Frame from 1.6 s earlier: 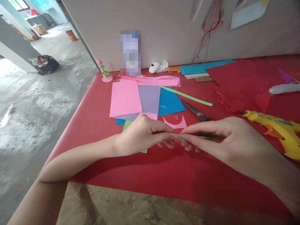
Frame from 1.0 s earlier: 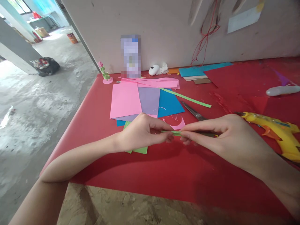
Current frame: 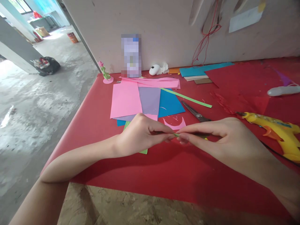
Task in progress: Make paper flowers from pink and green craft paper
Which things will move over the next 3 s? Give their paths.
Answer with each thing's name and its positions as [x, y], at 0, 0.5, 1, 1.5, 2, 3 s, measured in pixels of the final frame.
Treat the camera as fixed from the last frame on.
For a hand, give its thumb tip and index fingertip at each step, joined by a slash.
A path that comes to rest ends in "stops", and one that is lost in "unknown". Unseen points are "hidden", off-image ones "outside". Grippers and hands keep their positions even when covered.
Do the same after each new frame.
folded green paper strip: [177, 134] [176, 135] [179, 133] [178, 134] [179, 133] [187, 124]
left hand: [173, 136]/[175, 138] [172, 136]/[173, 141] [173, 133]/[173, 138] [176, 135]/[177, 137] [171, 131]/[174, 137] [177, 131]/[176, 132]
right hand: [179, 132]/[174, 136] [178, 133]/[172, 138] [179, 133]/[177, 138] [180, 132]/[175, 140] [179, 131]/[173, 138] [179, 128]/[177, 130]

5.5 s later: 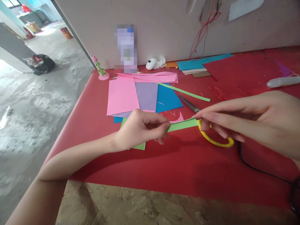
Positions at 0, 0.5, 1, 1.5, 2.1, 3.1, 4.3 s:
left hand: [167, 126]/[167, 135] [169, 125]/[168, 134] [170, 125]/[170, 135] [165, 128]/[167, 137] [163, 130]/[167, 140] [167, 116]/[173, 122] [165, 121]/[169, 125]
right hand: [201, 113]/[198, 122] [197, 114]/[195, 122] [193, 116]/[196, 132] [192, 117]/[187, 128] [192, 114]/[194, 134] [182, 126]/[187, 139] [189, 121]/[190, 135]

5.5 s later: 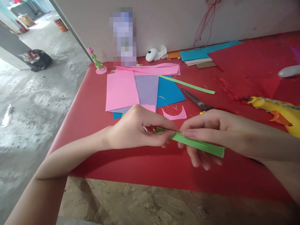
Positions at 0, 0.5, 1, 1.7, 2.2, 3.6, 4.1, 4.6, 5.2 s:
folded green paper strip: [189, 141] [185, 137] [182, 137] [194, 134] [195, 144] [188, 148] [197, 148] [201, 154] [202, 156]
left hand: [169, 132]/[178, 138] [173, 133]/[180, 134] [173, 133]/[178, 135] [163, 124]/[181, 124] [167, 128]/[177, 142] [173, 138]/[177, 144] [173, 131]/[185, 132] [169, 130]/[172, 136] [171, 133]/[169, 135]
right hand: [176, 141]/[191, 157] [182, 135]/[191, 154] [179, 133]/[190, 153] [183, 131]/[193, 147] [176, 141]/[189, 157] [176, 139]/[181, 155] [181, 132]/[183, 152] [180, 146]/[189, 162] [177, 145]/[189, 164]

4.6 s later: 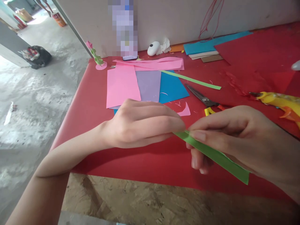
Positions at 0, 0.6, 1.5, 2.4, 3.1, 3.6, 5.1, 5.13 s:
folded green paper strip: [210, 153] [210, 155] [205, 161] [217, 162] [211, 182] [180, 142] [167, 124] [167, 125]
left hand: [174, 127]/[177, 134] [175, 130]/[174, 133] [177, 136]/[177, 140] [178, 135]/[175, 148] [179, 137]/[170, 145] [178, 111]/[180, 106] [168, 124]/[169, 128] [169, 123]/[169, 127]
right hand: [185, 144]/[196, 161] [182, 144]/[196, 164] [184, 146]/[193, 170] [180, 143]/[198, 161] [180, 150]/[194, 169] [173, 133]/[177, 131] [176, 124]/[177, 127] [176, 124]/[178, 127]

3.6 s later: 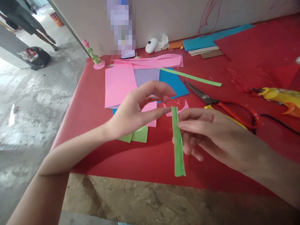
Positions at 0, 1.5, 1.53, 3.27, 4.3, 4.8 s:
folded green paper strip: [178, 141] [165, 123] [165, 123] hidden [169, 127] [164, 123]
left hand: [176, 109]/[177, 104] [166, 122]/[167, 127] [167, 122]/[167, 126] [191, 124]/[186, 112] [183, 134]/[181, 137] [181, 129]/[177, 134]
right hand: [171, 132]/[175, 130] [174, 123]/[175, 126] [174, 122]/[176, 126] unknown

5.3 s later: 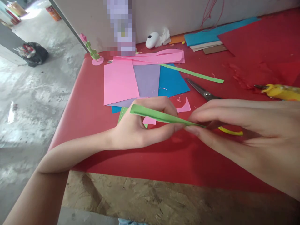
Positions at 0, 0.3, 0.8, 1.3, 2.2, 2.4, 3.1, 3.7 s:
folded green paper strip: [166, 117] [166, 116] [179, 106] [145, 102] [149, 99] [149, 98] [145, 101] [153, 108]
left hand: [186, 126]/[176, 131] [184, 122]/[176, 129] [185, 128]/[187, 106] [186, 116]/[169, 133] [189, 118]/[169, 133] [189, 117]/[166, 135] [179, 120]/[176, 125] [189, 129]/[176, 127]
right hand: [192, 119]/[195, 127] [193, 122]/[195, 123] [192, 115]/[192, 126] [186, 124]/[187, 140] unknown

